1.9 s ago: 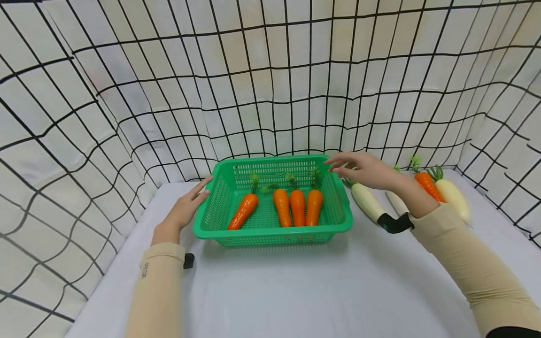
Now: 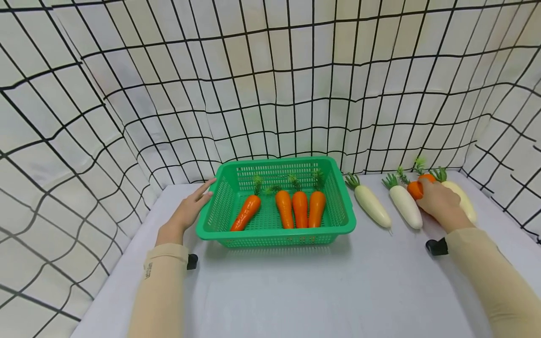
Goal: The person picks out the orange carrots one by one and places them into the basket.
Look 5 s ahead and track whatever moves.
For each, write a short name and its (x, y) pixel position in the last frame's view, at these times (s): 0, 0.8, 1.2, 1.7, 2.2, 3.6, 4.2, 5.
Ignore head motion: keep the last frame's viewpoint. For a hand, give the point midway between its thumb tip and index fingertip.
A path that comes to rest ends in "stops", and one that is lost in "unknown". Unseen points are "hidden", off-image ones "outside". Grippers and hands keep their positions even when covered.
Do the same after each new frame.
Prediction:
orange carrot with green top: (420, 194) (426, 181) (402, 175) (364, 173) (326, 170) (274, 181) (268, 195) (257, 211)
right hand: (409, 189) (408, 167) (385, 160) (349, 157) (315, 153) (260, 164) (252, 180) (250, 197)

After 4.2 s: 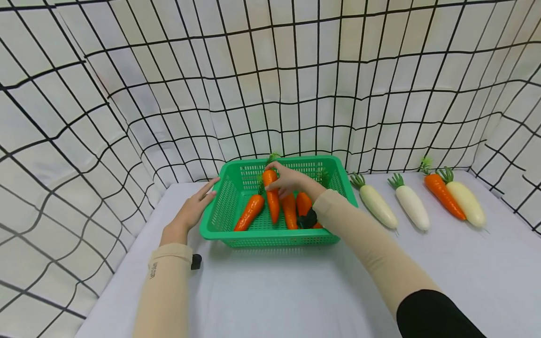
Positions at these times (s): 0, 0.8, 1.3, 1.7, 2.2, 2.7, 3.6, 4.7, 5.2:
orange carrot with green top: (272, 194) (261, 211) stops
orange carrot with green top: (445, 195) (445, 195) (445, 195) (445, 195) (445, 195) (445, 195) (443, 188) (437, 190) (426, 175)
right hand: (255, 179) (254, 197) (256, 193) (268, 174) (328, 157) (390, 162) (421, 181) (423, 179) (412, 162)

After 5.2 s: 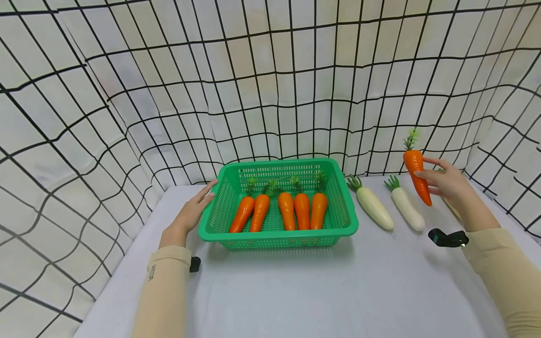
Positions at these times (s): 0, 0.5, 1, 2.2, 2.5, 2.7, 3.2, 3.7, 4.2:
orange carrot with green top: (418, 175) (394, 169) (361, 169) (303, 166) (290, 174) (284, 177) (279, 187) (277, 195) hidden
right hand: (407, 164) (382, 157) (353, 153) (289, 151) (277, 158) (272, 164) (264, 175) (262, 182) unknown

